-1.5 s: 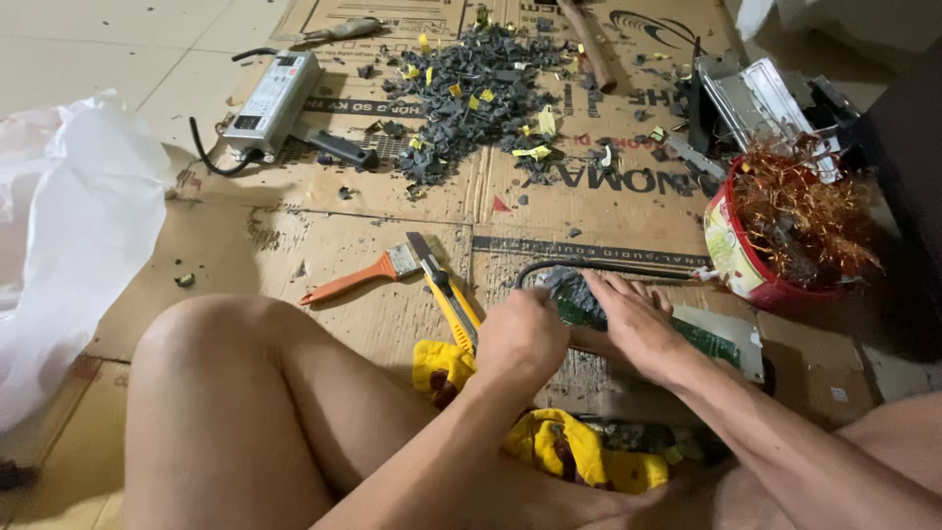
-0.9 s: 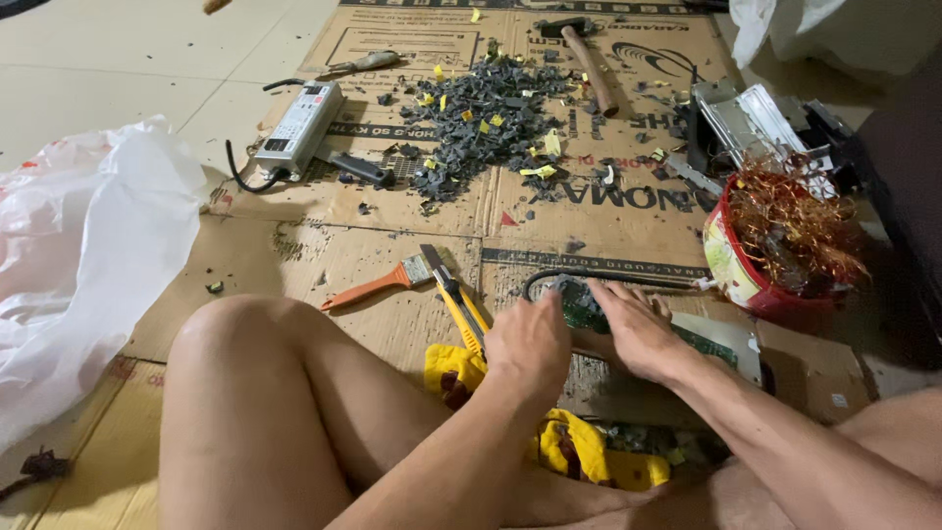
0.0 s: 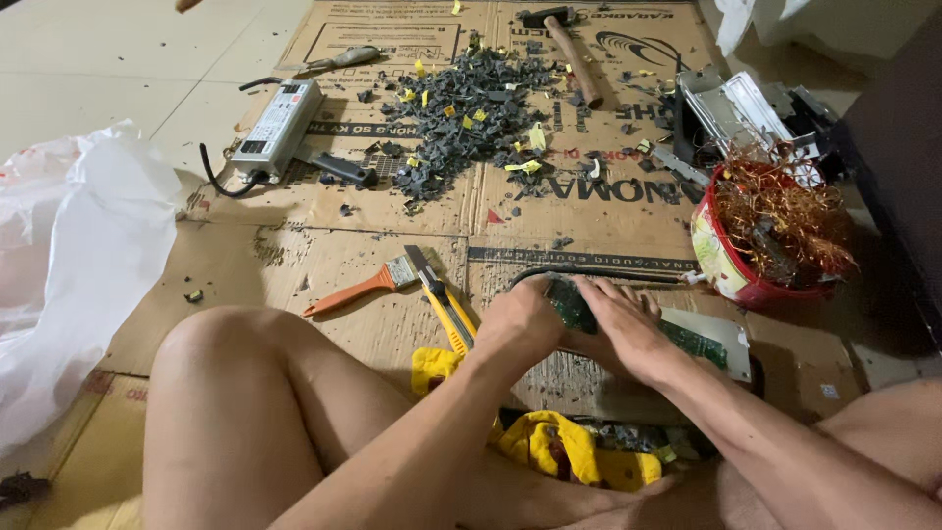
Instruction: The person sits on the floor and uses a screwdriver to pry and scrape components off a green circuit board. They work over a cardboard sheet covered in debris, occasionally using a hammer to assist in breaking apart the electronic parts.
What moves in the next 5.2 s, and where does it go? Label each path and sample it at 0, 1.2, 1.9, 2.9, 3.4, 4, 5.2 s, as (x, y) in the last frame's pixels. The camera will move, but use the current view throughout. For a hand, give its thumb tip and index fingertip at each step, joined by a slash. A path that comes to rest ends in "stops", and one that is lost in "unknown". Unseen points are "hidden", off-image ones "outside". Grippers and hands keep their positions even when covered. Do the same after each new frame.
left hand: (550, 314)/(545, 285) (497, 285)/(496, 289) (522, 335)/(538, 319) (522, 338)/(531, 338) (525, 339)/(539, 332) (528, 336)/(545, 330) (428, 303)/(409, 289)
right hand: (557, 332)/(586, 291) (550, 335)/(573, 277) (563, 337)/(576, 288) (559, 343)/(578, 291) (560, 347)/(573, 293) (567, 342)/(578, 293) (559, 360)/(584, 291)

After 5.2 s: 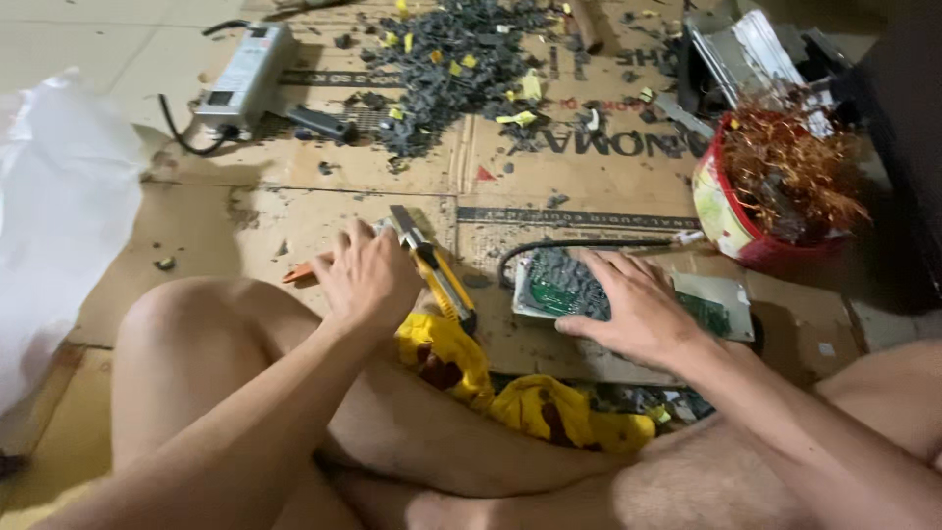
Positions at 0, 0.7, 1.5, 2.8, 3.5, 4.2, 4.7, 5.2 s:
green circuit board: (618, 297) (594, 286) (593, 288) (599, 296) (602, 296) (617, 313) (615, 311) (600, 304)
yellow utility knife: (434, 271) (471, 222) (472, 362) (497, 341) (503, 328) (517, 309) (518, 310) (499, 326)
left hand: (416, 267)/(396, 253) (488, 218)/(481, 231) (554, 318)/(546, 329) (568, 322)/(560, 336) (571, 308)/(563, 323) (585, 283)/(577, 298) (586, 296)/(569, 305) (570, 299)/(562, 317)
right hand: (554, 325)/(581, 253) (628, 342)/(639, 273) (654, 358)/(653, 310) (661, 343)/(655, 314) (668, 324)/(654, 312) (613, 374)/(653, 321) (619, 349)/(656, 315) (661, 339)/(649, 319)

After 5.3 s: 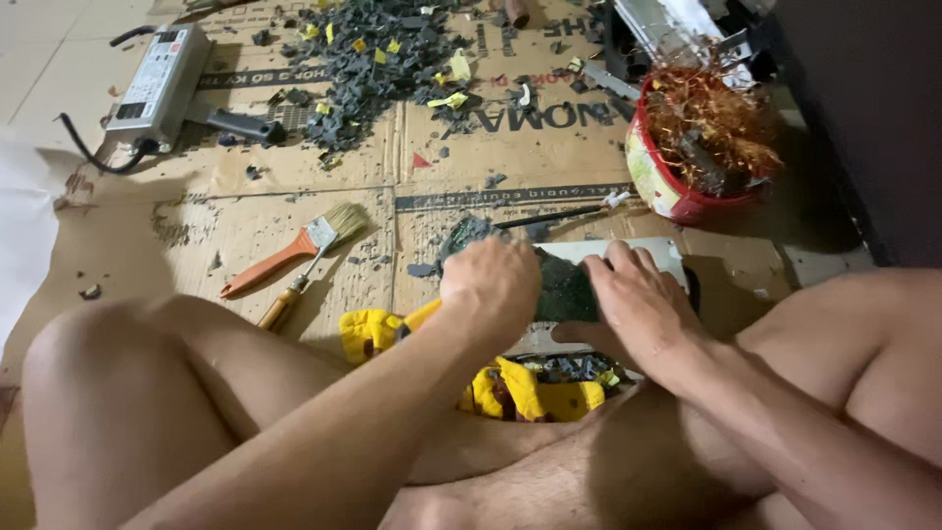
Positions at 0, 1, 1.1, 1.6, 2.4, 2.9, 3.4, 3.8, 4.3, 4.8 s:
green circuit board: (548, 277) (538, 273) (541, 274) (516, 259) (517, 256) (514, 257) (526, 262) (525, 260) (526, 261) (524, 246)
yellow utility knife: (421, 315) (397, 314) (391, 318) (408, 377) (385, 339) (402, 354) (404, 324) (392, 303) (397, 305) hidden
left hand: (509, 279)/(503, 292) (498, 285)/(491, 290) (487, 289)/(482, 293) (499, 325)/(496, 344) (491, 292)/(483, 310) (502, 302)/(499, 317) (498, 276)/(497, 297) (495, 270)/(488, 288) (501, 279)/(494, 289) (512, 293)/(508, 309)
right hand: (608, 299)/(594, 278) (605, 300)/(589, 276) (607, 323)/(597, 283) (550, 324)/(588, 274) (590, 319)/(588, 273) (556, 320)/(587, 273) (561, 311)/(591, 271) (569, 300)/(592, 280) (589, 286)/(585, 274) (619, 277)/(632, 271)

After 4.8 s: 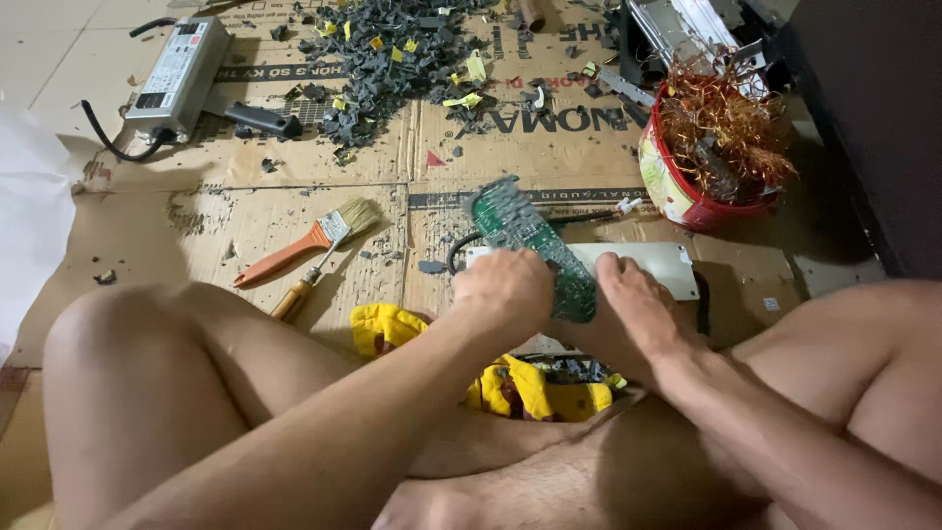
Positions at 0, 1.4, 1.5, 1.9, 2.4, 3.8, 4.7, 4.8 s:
green circuit board: (536, 247) (530, 288) (528, 286) (524, 285) stops
yellow utility knife: hidden (355, 378) (355, 379) (373, 400) (406, 435) (394, 420) (358, 404) (359, 402)
left hand: (525, 294)/(519, 309) (483, 323)/(461, 339) (488, 323)/(465, 341) (487, 338)/(474, 355) (499, 329)/(491, 353) (483, 338)/(487, 359) (477, 340)/(466, 356) (480, 334)/(466, 353)
right hand: (630, 282)/(644, 277) (540, 317)/(530, 246) (550, 324)/(528, 247) (538, 321)/(529, 244) (537, 321)/(533, 247) (536, 319)/(532, 245) stops

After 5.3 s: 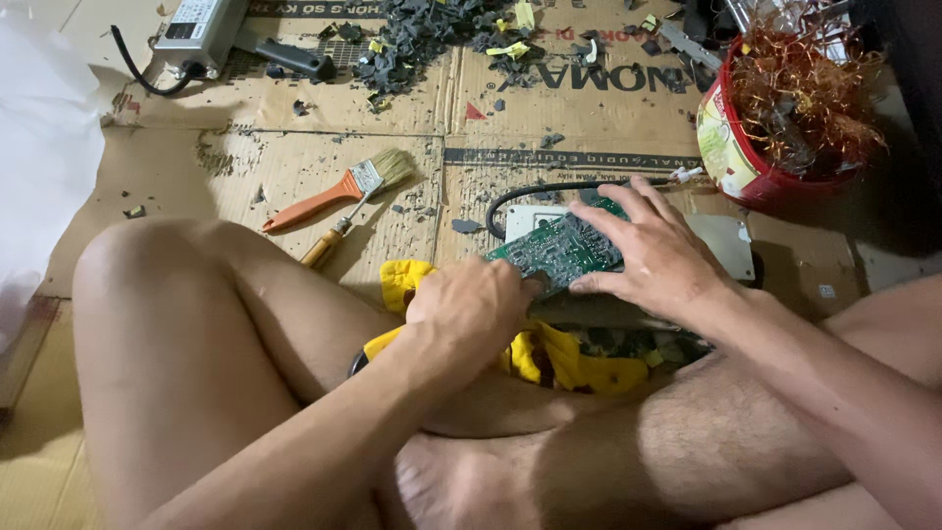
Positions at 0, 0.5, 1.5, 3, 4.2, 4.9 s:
yellow utility knife: (383, 344) (386, 290) (496, 461) hidden (469, 403) (515, 411)
left hand: (532, 280)/(500, 304) (524, 288)/(499, 302) (567, 339)/(522, 335) (510, 308)/(496, 315) (539, 303)/(527, 317) (574, 297)/(549, 337)

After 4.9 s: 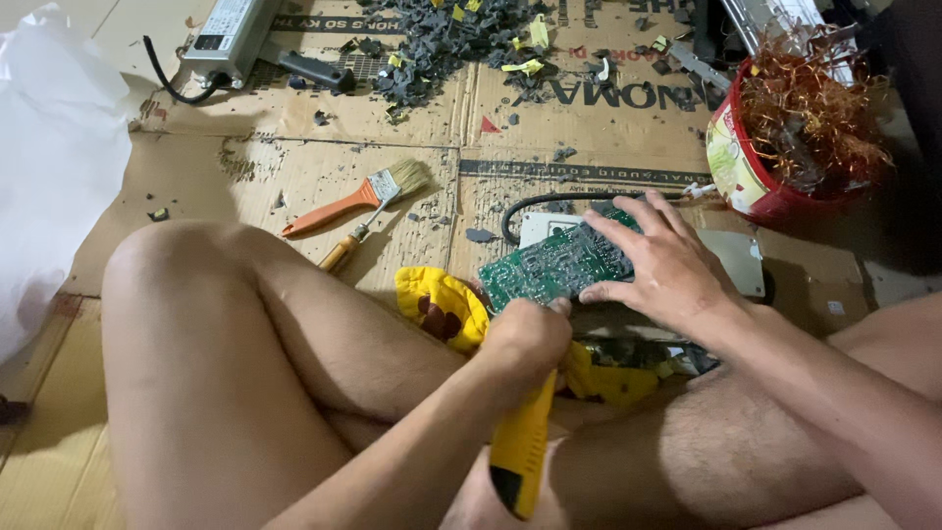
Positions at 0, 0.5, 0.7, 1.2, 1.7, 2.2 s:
green circuit board: (562, 262) (558, 260) (561, 264) (568, 256) (578, 244) (577, 241)
yellow utility knife: (524, 420) (549, 291) (547, 288) (541, 281) (536, 257) (544, 253)
left hand: (584, 308)/(558, 347) (545, 318)/(534, 343) (544, 329)/(533, 352) (536, 293)/(521, 320) (520, 278)/(514, 306) (525, 285)/(516, 293)
right hand: (578, 294)/(588, 213) (579, 296)/(588, 214) (579, 296)/(587, 215) (581, 289)/(616, 223) (593, 286)/(643, 231) (599, 284)/(642, 234)

